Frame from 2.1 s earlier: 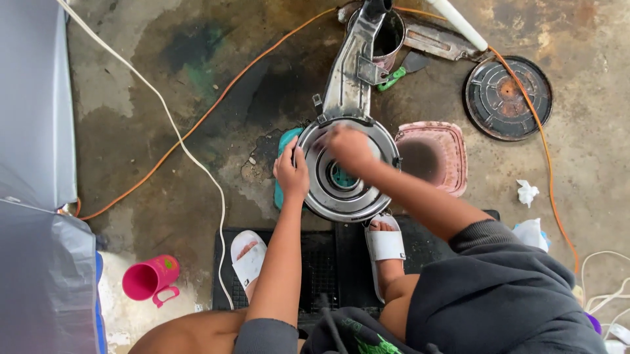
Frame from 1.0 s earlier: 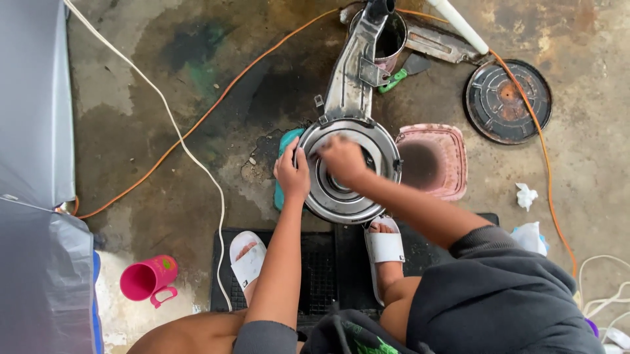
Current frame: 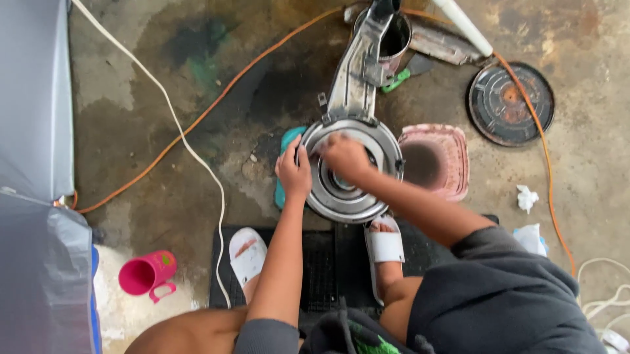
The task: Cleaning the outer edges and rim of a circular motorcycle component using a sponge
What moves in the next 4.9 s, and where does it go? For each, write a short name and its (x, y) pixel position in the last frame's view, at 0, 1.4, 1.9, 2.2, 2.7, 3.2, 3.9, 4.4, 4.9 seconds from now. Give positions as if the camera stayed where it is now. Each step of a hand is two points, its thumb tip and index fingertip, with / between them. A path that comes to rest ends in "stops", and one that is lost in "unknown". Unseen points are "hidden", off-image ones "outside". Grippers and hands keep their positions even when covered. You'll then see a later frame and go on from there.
small dark reddish scouring sponge: (323, 143) (327, 143) (327, 139) (326, 139) (319, 149) (325, 143) (317, 153) (323, 146) (320, 161)
right hand: (323, 151)/(326, 152) (327, 145)/(330, 148) (332, 133)/(339, 135) (330, 135)/(339, 140) (320, 153)/(326, 155) (328, 151)/(328, 150) (314, 166)/(315, 159) (324, 155)/(323, 149) (324, 158)/(329, 149)

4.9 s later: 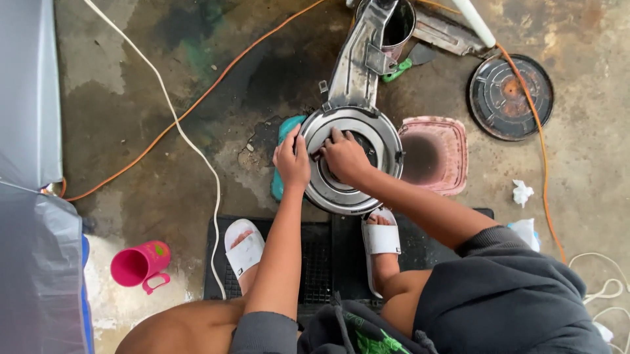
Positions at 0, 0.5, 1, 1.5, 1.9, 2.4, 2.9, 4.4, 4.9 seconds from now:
small dark reddish scouring sponge: (319, 152) (317, 143) (324, 135) (344, 117) (338, 125) (338, 116) stops
right hand: (323, 149)/(328, 140) (317, 159)/(310, 149) (337, 136)/(330, 133) (339, 140)/(334, 123) (335, 146)/(331, 132) (334, 139)/(328, 123) (338, 139)/(331, 124) (338, 141)/(334, 124) (340, 133)/(335, 121)

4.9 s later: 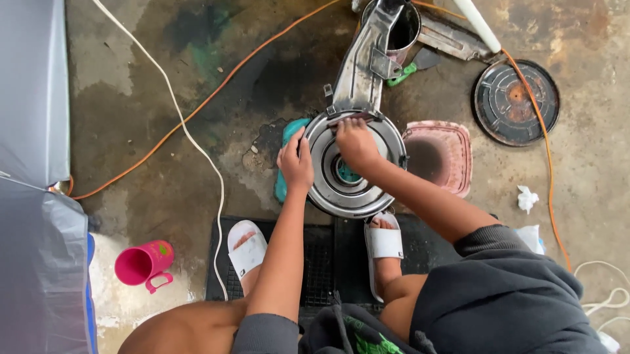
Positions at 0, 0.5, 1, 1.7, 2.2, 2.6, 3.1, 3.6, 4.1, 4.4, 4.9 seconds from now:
small dark reddish scouring sponge: (348, 120) (340, 131) (342, 131) (345, 122) (340, 129) (350, 118) (346, 118) (334, 132) (341, 127) (343, 122) (345, 119)
right hand: (345, 136)/(339, 124) (333, 147)/(327, 135) (337, 145)/(332, 137) (342, 139)/(335, 129) (337, 152)/(330, 137) (344, 137)/(339, 125) (342, 139)/(336, 128) (333, 155)/(324, 144) (334, 144)/(329, 134) (340, 142)/(335, 132) (344, 136)/(337, 122)

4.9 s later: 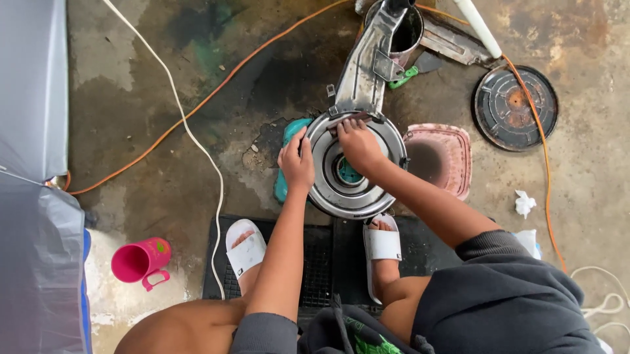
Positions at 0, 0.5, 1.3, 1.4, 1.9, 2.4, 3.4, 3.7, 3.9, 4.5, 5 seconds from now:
small dark reddish scouring sponge: (346, 120) (337, 137) (350, 119) (340, 131) (352, 119) (344, 135) (352, 122) (347, 123) (344, 132) (343, 129) (348, 119)
right hand: (345, 137)/(339, 123) (331, 166)/(325, 143) (343, 144)/(340, 126) (334, 153)/(328, 136) (344, 142)/(342, 124) (334, 157)/(333, 136) (342, 143)/(341, 127) (339, 142)/(338, 127) (333, 152)/(331, 134) (331, 153)/(331, 134) (339, 142)/(340, 123)

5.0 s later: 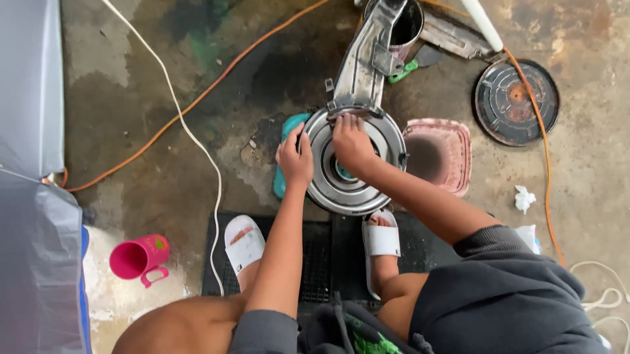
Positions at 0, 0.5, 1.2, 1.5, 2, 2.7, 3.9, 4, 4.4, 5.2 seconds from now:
small dark reddish scouring sponge: (348, 114) (334, 131) (338, 123) (341, 119) (335, 129) (347, 125) (347, 118) (353, 114) (344, 129) (377, 130)
right hand: (339, 138)/(339, 118) (325, 156)/(321, 138) (334, 144)/(329, 126) (332, 143)/(328, 123) (327, 157)/(321, 136) (337, 151)/(335, 128) (339, 144)/(337, 122) (344, 142)/(345, 118) (334, 154)/(332, 132) (352, 140)/(375, 150)

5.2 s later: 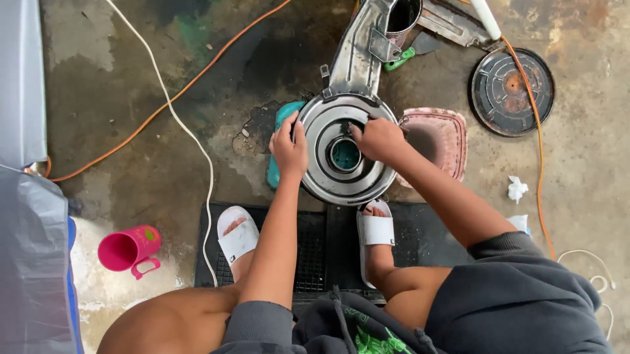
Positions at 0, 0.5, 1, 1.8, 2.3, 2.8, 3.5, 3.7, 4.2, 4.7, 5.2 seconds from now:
right hand: (348, 131)/(370, 140) (329, 130)/(357, 147) (368, 134)/(365, 126) (363, 126)/(359, 122) (359, 125)/(352, 121) (372, 136)/(361, 127) (367, 133)/(358, 123) (365, 132)/(356, 122) (371, 139)/(363, 128) (375, 138)/(366, 129) (364, 132)/(356, 122)

